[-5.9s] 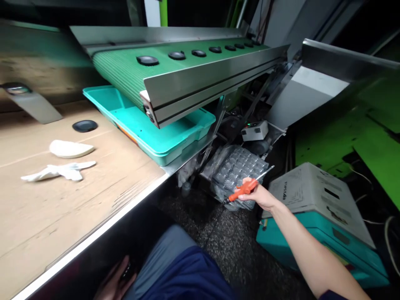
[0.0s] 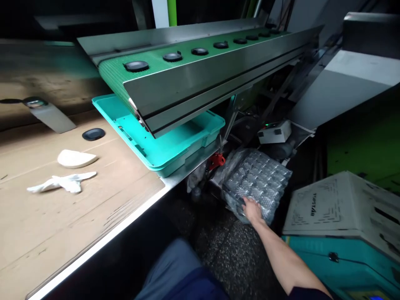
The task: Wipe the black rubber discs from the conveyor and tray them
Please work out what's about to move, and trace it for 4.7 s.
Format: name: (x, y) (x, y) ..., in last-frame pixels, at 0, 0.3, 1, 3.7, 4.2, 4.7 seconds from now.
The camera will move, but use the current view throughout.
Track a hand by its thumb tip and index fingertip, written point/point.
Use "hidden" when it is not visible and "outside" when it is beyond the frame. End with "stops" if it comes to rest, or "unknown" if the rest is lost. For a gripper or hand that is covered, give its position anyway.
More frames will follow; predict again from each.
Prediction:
clear plastic tray: (256, 182) (248, 184) (234, 202) (295, 184) hidden hidden
right hand: (242, 206)/(241, 198) (245, 216)/(243, 204) (241, 237)/(238, 234) (311, 232)/(314, 224) unknown

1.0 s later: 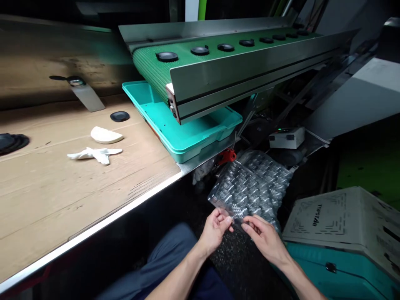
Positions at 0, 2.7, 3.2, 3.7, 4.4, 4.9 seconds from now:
clear plastic tray: (242, 195) (306, 186) hidden hidden hidden hidden
left hand: (233, 220)/(232, 217) (238, 207)/(235, 210) unknown
right hand: (246, 226)/(243, 225) (316, 231)/(320, 225) unknown

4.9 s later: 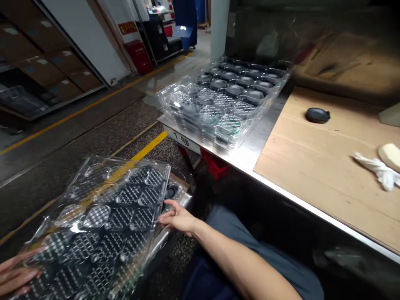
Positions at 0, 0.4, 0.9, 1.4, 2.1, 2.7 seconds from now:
clear plastic tray: (97, 229) (98, 241) (99, 255) (117, 227) (126, 225) (126, 227)
right hand: (159, 222)/(165, 202) (164, 203)/(171, 190) (190, 217)/(191, 217) (192, 213)/(192, 213) (195, 213)/(194, 211) (195, 212)/(194, 211)

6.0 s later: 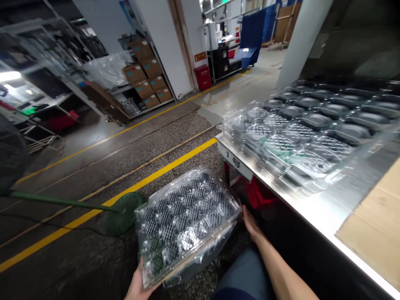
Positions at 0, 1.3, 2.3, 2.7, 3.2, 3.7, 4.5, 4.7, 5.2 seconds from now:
left hand: (149, 258)/(155, 256) outside outside unknown

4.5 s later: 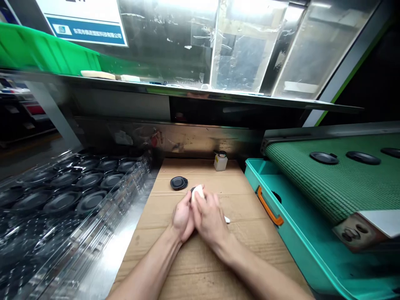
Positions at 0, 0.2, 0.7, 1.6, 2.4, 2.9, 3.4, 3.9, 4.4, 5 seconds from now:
white half-round sponge: (198, 193) (199, 193) (208, 184) (208, 201) (210, 190) (207, 189) (223, 193) (223, 193) (223, 194) (207, 193)
black rubber disc: (193, 194) (194, 194) (196, 194) (199, 199) (196, 195) (200, 199) (200, 198) (201, 198) (207, 201) (200, 199)
left hand: (194, 191)/(202, 184) (196, 191)/(205, 185) (196, 190)/(204, 185) (197, 191)/(205, 187) (199, 189)/(205, 182) (197, 193)/(206, 189) (193, 190)/(204, 187) (211, 202)/(197, 181) (218, 212)/(197, 180) (197, 192)/(205, 189)
right hand: (197, 202)/(195, 190) (199, 202)/(196, 190) (202, 198)/(201, 186) (208, 197)/(204, 194) (208, 194)/(209, 191) (207, 190)/(209, 182) (225, 188)/(225, 187) (225, 189)/(226, 188) (225, 189)/(226, 188) (206, 196)/(208, 184)

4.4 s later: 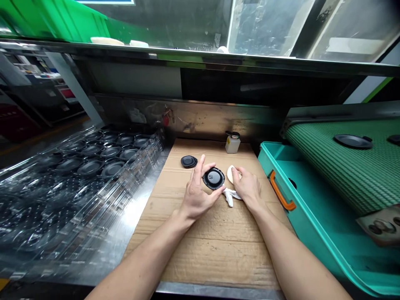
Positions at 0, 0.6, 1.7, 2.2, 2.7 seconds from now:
white half-round sponge: (231, 174) (213, 170) hidden (229, 176) (216, 176)
black rubber disc: (214, 178) (207, 176) hidden hidden (171, 203)
black rubber disc: (352, 142) (352, 142) (352, 142) (245, 163) (205, 179)
left hand: (224, 188)/(204, 156) (204, 169)/(212, 167) (385, 134)/(384, 123) (267, 152)/(256, 158) (209, 172)/(210, 171)
right hand: (234, 169)/(235, 170) (213, 174)/(216, 163) unknown

